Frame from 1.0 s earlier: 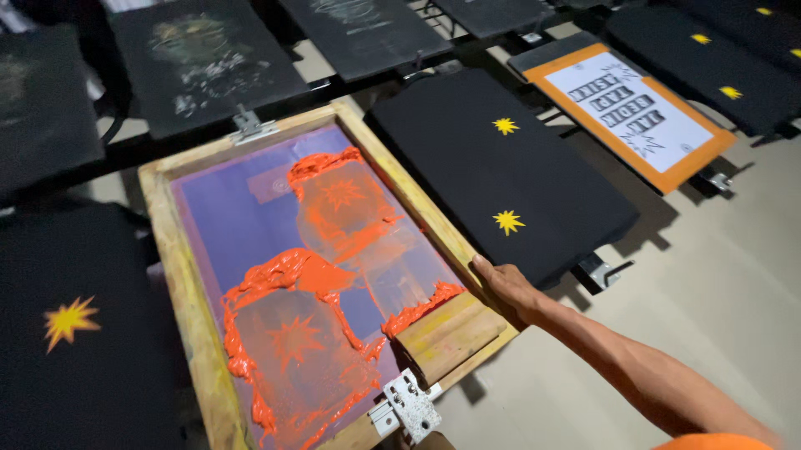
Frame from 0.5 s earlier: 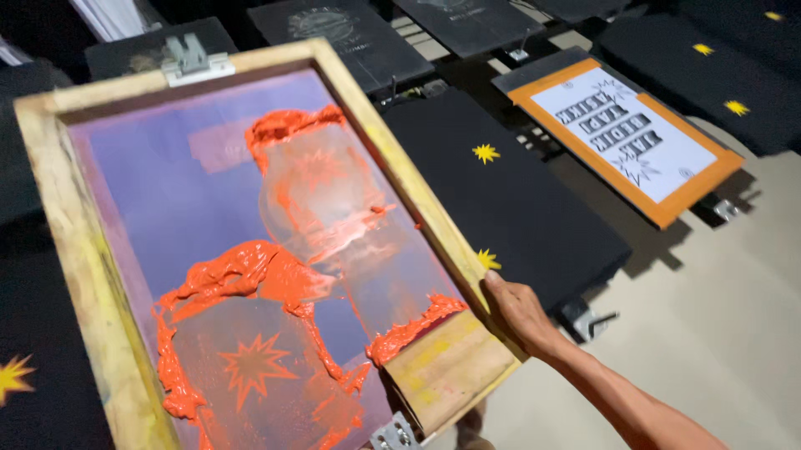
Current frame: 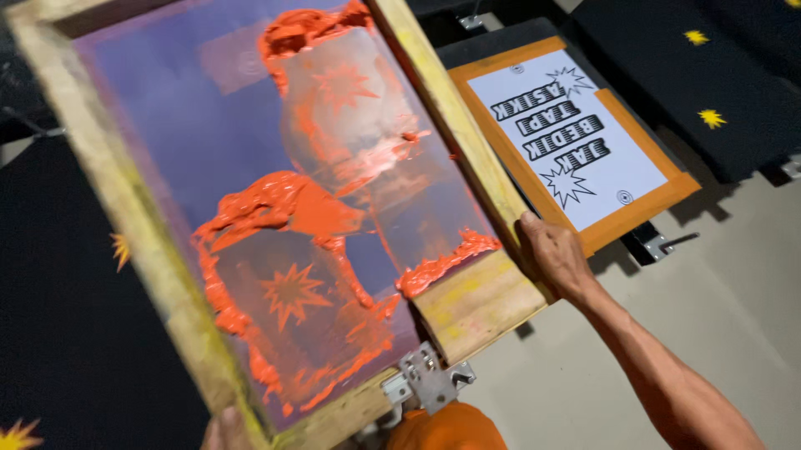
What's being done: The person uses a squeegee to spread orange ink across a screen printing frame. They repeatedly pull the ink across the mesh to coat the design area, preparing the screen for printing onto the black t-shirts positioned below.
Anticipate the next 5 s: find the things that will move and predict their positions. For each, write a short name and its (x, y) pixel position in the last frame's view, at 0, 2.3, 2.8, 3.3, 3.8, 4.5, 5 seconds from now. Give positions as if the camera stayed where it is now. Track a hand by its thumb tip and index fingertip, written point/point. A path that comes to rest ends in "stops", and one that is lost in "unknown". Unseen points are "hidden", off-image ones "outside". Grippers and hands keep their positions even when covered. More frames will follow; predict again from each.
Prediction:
wooden screen printing frame with purple mesh: (285, 206) (370, 230) (372, 218) (353, 216) stops
wooden squeegee: (478, 306) (478, 306) (478, 306) (494, 291) (482, 219) (297, 202) (259, 237)
right hand: (526, 217)/(543, 253) (525, 243)/(525, 269) (528, 306)/(529, 272) (519, 315)/(493, 298) (499, 279)/(485, 269) (372, 233)/(350, 206) (351, 244)/(333, 229)

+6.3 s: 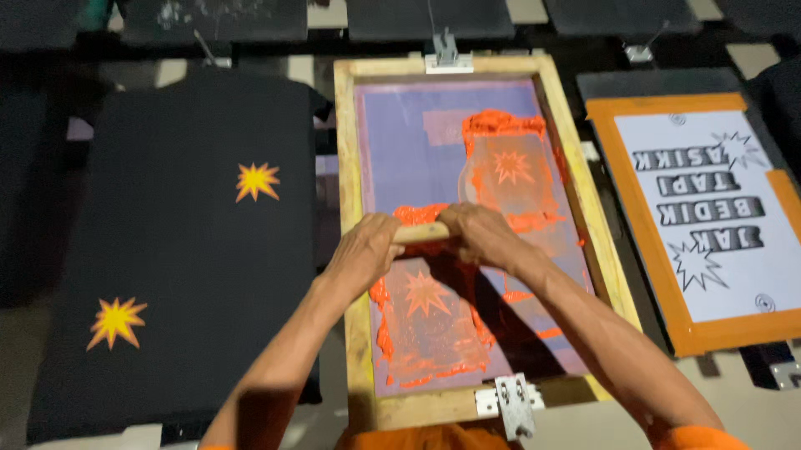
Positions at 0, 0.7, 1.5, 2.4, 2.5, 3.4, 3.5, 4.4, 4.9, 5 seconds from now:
wooden squeegee: (421, 236) (436, 358) (424, 268) (419, 241) (421, 255) (423, 273) (430, 297) (435, 357) (422, 224) (421, 218)
left hand: (397, 251)/(400, 236) (406, 366)/(407, 364) (399, 281)/(401, 269) (395, 253)/(389, 250) (397, 261)/(392, 259) (399, 280)/(404, 280) (406, 299)/(409, 300) (412, 363)/(413, 359) (397, 238)/(401, 226) (396, 232)/(400, 219)
right hand: (456, 251)/(450, 234) (462, 375)/(452, 346) (454, 276)/(452, 262) (455, 249)/(450, 243) (458, 258)/(451, 251) (451, 285)/(442, 274) (463, 305)/(453, 291) (478, 361)/(456, 345) (445, 235)/(451, 223) (443, 230)/(449, 217)

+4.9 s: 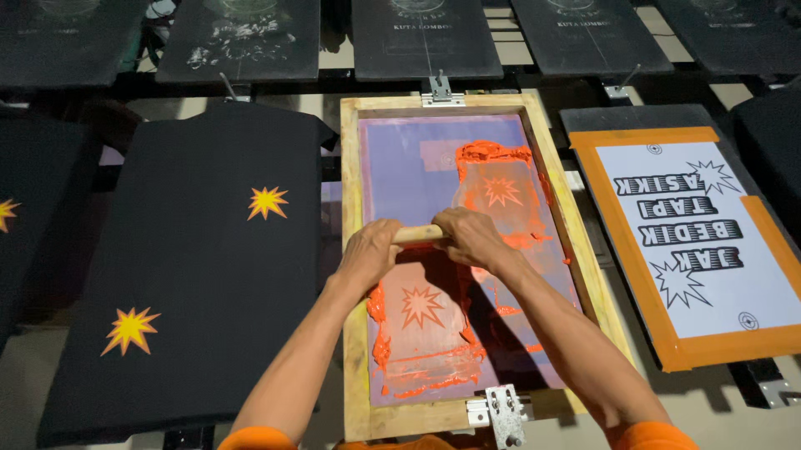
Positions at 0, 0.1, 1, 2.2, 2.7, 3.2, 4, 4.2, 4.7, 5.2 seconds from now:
wooden squeegee: (418, 236) (418, 231) (423, 366) (427, 370) (518, 268) (542, 233) (497, 142) stops
left hand: (395, 249)/(399, 238) (395, 244)/(398, 231) (404, 378)/(384, 345) (348, 383)/(344, 367) (458, 250)/(451, 231) (524, 227)/(527, 204) (481, 145)/(484, 135) (482, 144)/(484, 134) (485, 147)/(489, 139) (483, 150)/(486, 144)
right hand: (440, 247)/(445, 236) (438, 242)/(444, 230) (465, 372)/(446, 357) (475, 375)/(450, 359) (532, 276)/(524, 262) (556, 248)/(553, 236) (515, 157)/(515, 144) (521, 153)/(521, 140) stops

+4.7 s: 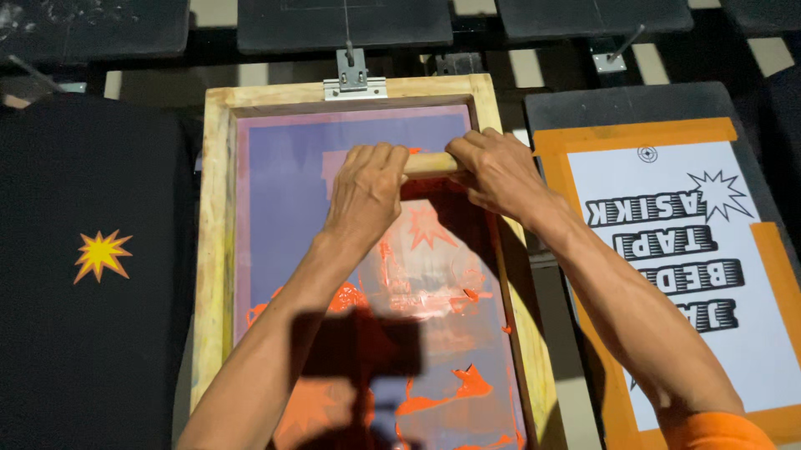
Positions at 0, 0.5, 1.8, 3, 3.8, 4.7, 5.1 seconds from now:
wooden squeegee: (428, 167) (425, 172) (440, 287) (441, 259) (440, 281) (430, 210) (423, 162)
left hand: (401, 177)/(402, 169) (397, 183)/(398, 176) (413, 306)/(414, 292) (408, 271)/(417, 253) (405, 292)/(416, 277) (401, 220)/(411, 215) (397, 176)/(399, 163)
right hand: (467, 186)/(462, 164) (462, 185)/(458, 170) (466, 305)/(469, 285) (463, 272)/(468, 253) (463, 292)/(475, 278) (468, 229)/(464, 212) (444, 176)/(452, 162)

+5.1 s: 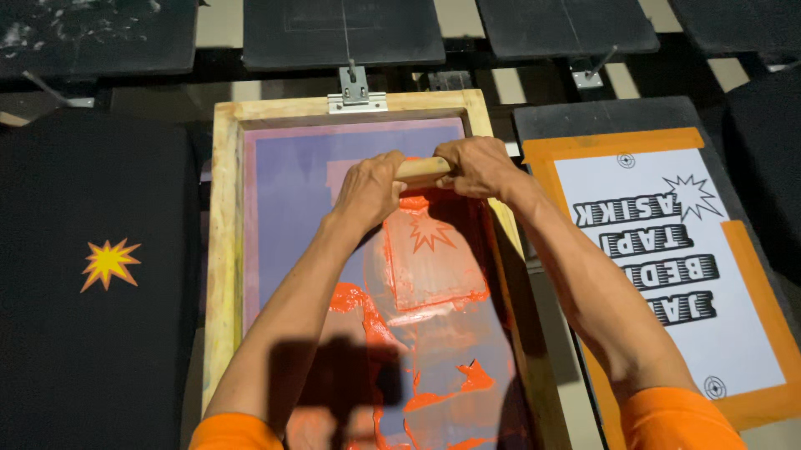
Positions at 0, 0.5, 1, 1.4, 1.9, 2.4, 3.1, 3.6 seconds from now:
wooden squeegee: (422, 172) (440, 293) (420, 179) (435, 252) (446, 326) (455, 364) (448, 331) (428, 183)
left hand: (398, 186)/(400, 173) (413, 302)/(417, 293) (395, 188)/(401, 175) (404, 264)/(411, 253) (380, 380)/(372, 348) outside (423, 345)/(423, 333) (407, 196)/(411, 177)
right hand: (441, 185)/(449, 172) (463, 300)/(468, 285) (439, 188)/(447, 174) (451, 264)/(468, 250) (480, 327)/(467, 322) (514, 392)/(484, 356) (482, 345)/(476, 334) (455, 196)/(458, 184)

